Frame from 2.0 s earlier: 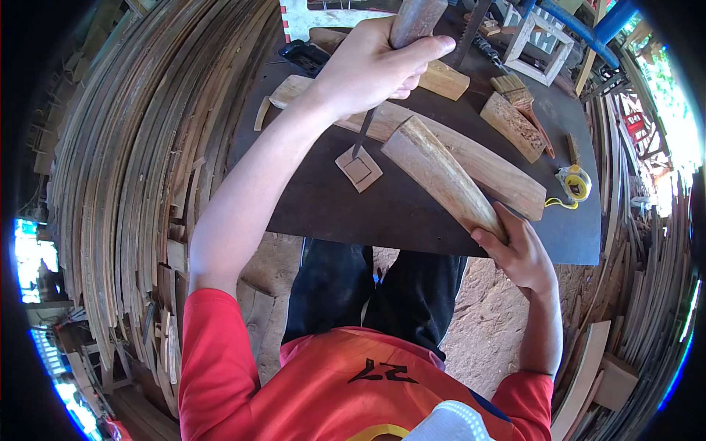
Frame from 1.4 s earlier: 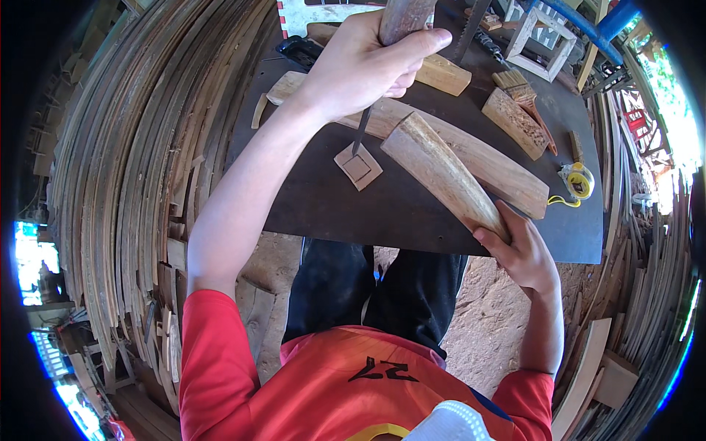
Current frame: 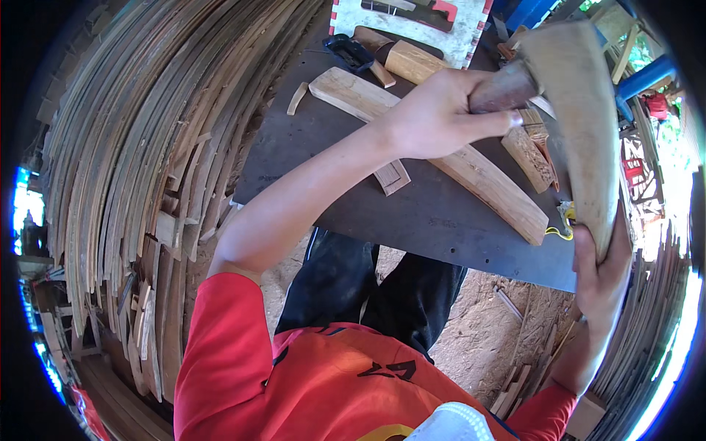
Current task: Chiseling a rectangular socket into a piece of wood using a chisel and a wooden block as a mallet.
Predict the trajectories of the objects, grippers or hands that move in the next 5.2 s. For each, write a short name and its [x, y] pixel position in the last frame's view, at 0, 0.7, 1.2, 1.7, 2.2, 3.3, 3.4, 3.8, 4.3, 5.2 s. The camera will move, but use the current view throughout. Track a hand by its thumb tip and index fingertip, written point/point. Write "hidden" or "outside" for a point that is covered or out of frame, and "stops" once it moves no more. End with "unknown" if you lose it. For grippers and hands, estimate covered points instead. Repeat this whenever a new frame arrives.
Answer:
wooden-handled chisel: [472, 105] [478, 110] [387, 106] [320, 96] [362, 85] [413, 74] [403, 72] [460, 89] [460, 102] [472, 102]
tapered wooden mallet block: [587, 138] [579, 191] [455, 211] [472, 200] [474, 197] [644, 233] [645, 217] [658, 242] [581, 122] [527, 201]
left hand: [520, 126]/[504, 119] [519, 131]/[505, 128] [431, 114]/[411, 127] [320, 43]/[319, 85] [398, 36]/[383, 69] [476, 72]/[446, 93] [458, 56]/[430, 84] [509, 104]/[490, 110] [509, 116]/[504, 109] [517, 121]/[490, 130]
right hand: [580, 223]/[596, 207] [571, 244]/[557, 244] [473, 261]/[499, 249] [485, 256]/[503, 244] [491, 254]/[500, 243] [642, 271]/[613, 227] [636, 268]/[608, 226] [684, 252]/[642, 210] [583, 207]/[583, 192] [527, 246]/[519, 250]

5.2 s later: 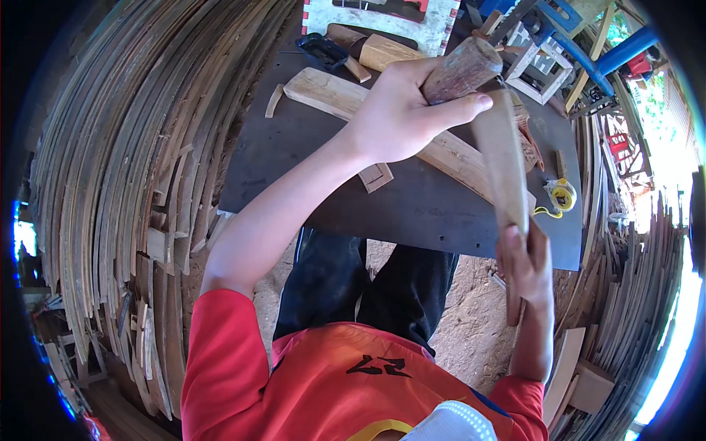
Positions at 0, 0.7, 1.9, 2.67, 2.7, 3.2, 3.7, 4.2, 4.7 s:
wooden-handled chisel: [439, 90] [434, 90] [309, 98] [328, 100] [336, 101] [368, 107] [414, 85] [407, 79] [423, 96]
tapered wooden mallet block: [505, 182] [441, 203] [440, 199] [436, 201] [437, 201] [435, 200] [533, 165] [628, 113] [573, 100]
left hand: [485, 104]/[459, 116] [481, 112]/[466, 111] [325, 54]/[318, 86] [325, 75]/[323, 89] [311, 94]/[312, 105] [401, 62]/[392, 73] [458, 97]/[450, 95] [452, 82]/[431, 96] [466, 112]/[461, 105]
right hand: [510, 226]/[503, 231] [462, 245]/[489, 230] [463, 246]/[485, 230] [461, 248]/[485, 230] [462, 248]/[484, 230] [462, 249]/[485, 232] [527, 217]/[526, 210] [610, 212]/[592, 169] [580, 209]/[598, 181]

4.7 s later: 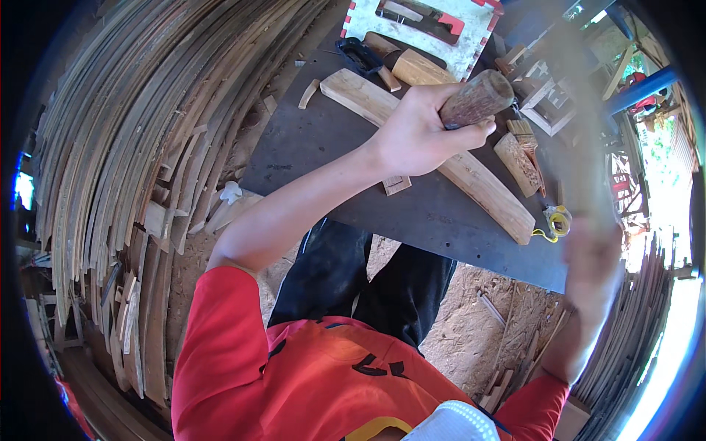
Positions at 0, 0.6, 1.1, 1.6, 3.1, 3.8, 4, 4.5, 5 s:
wooden-handled chisel: [455, 112] [457, 115] [438, 117] [371, 110] [322, 117] [374, 99] [377, 100] [386, 102] [390, 100]
tapered wooden mallet block: [579, 132] [662, 206] [470, 202] [442, 216] [442, 211] [460, 197] stops
left hand: [489, 131]/[485, 125] [492, 128]/[477, 131] [473, 137]/[455, 140] [409, 149]/[395, 143] [303, 114]/[315, 125] [376, 93]/[370, 105] [382, 104]/[375, 113] [396, 108]/[388, 113] [401, 104]/[393, 109]
right hand: [576, 225]/[593, 204] [639, 242]/[613, 207] [482, 256]/[500, 251] [460, 264]/[487, 242] [458, 256]/[484, 242] [474, 247]/[488, 244] stops

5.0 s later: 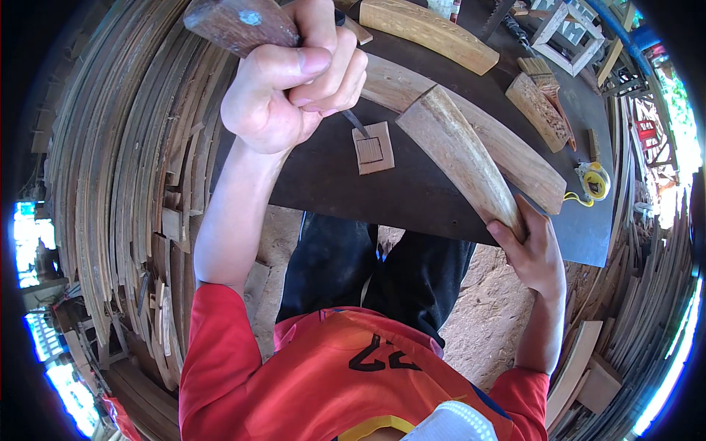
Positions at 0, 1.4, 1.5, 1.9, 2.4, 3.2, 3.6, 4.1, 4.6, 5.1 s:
wooden-handled chisel: [289, 57] [392, 66] [359, 60] [223, 105] [212, 98] [279, 69] [331, 58] [406, 42] [376, 58] [414, 62]
tapered wooden mallet block: [466, 158] [485, 158] [459, 173] [446, 176] [488, 153] [502, 151] [502, 151] [676, 238] [605, 61] [648, 171]
left hand: [301, 57]/[305, 68] [442, 105]/[406, 113] [411, 102]/[380, 106] [165, 125]/[249, 118] [147, 81]/[212, 95] [229, 8]/[278, 64] outside/[336, 52] [467, 64]/[443, 73] [444, 82]/[431, 87] [482, 109]/[454, 108]
right hand: [490, 224]/[508, 214] [502, 229]/[518, 217] [486, 231]/[515, 225] [472, 236]/[503, 215] [513, 210]/[501, 207] [531, 214]/[505, 204] [531, 216]/[505, 201] unknown

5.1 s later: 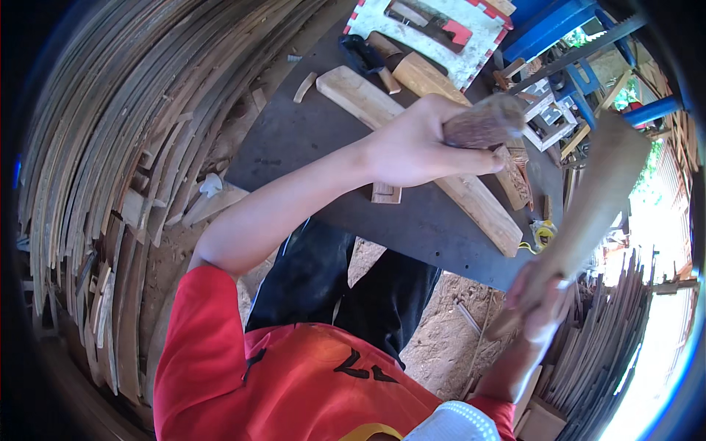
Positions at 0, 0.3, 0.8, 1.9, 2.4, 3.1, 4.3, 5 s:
wooden-handled chisel: [458, 132] [427, 122] [390, 109] [338, 90] [376, 104] [394, 109] [426, 113] [445, 134]
tapered wooden mallet block: [585, 215] [458, 219] [438, 222] [439, 214] [454, 210] [456, 208] [455, 209] [664, 198]
left hand: [492, 170]/[472, 166] [460, 175]/[423, 158] [415, 127]/[386, 139] [338, 56]/[327, 83] [399, 67]/[379, 94] [419, 84]/[395, 100] [450, 141]/[423, 139] [459, 176]/[457, 156]
right hand: [560, 281]/[531, 262] [464, 251]/[453, 254] [457, 269]/[482, 257] [462, 263]/[476, 238] [482, 250]/[467, 236] [483, 250]/[468, 237] [483, 252]/[471, 249] [609, 272]/[597, 239]

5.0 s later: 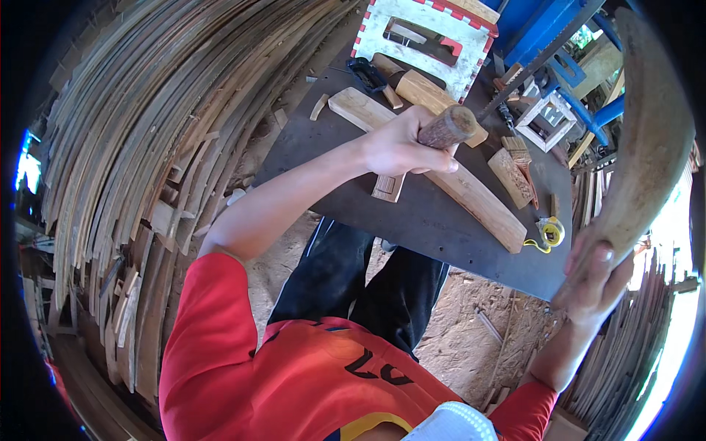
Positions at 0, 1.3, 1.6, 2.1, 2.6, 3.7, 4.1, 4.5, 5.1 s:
wooden-handled chisel: [432, 137] [413, 141] [319, 110] [369, 111] [387, 118] [419, 125] [432, 130] [439, 137] [434, 136]
tapered wooden mallet block: [645, 165] [446, 216] [438, 209] [451, 198] [450, 197] [464, 187] [516, 132] [574, 139] [551, 146]
left hand: [448, 172]/[444, 155] [433, 170]/[419, 165] [317, 104]/[314, 117] [382, 110]/[370, 119] [401, 123]/[384, 128] [439, 149]/[414, 147] [455, 158]/[440, 159] [458, 165]/[443, 165] [450, 161]/[439, 153]
right hand: [593, 245]/[584, 219] [459, 248]/[481, 232] [456, 247]/[477, 231] [471, 241]/[482, 224] [470, 243]/[476, 231] [478, 239]/[486, 227] [525, 211]/[553, 181] [570, 234]/[576, 212] [557, 233]/[574, 205]

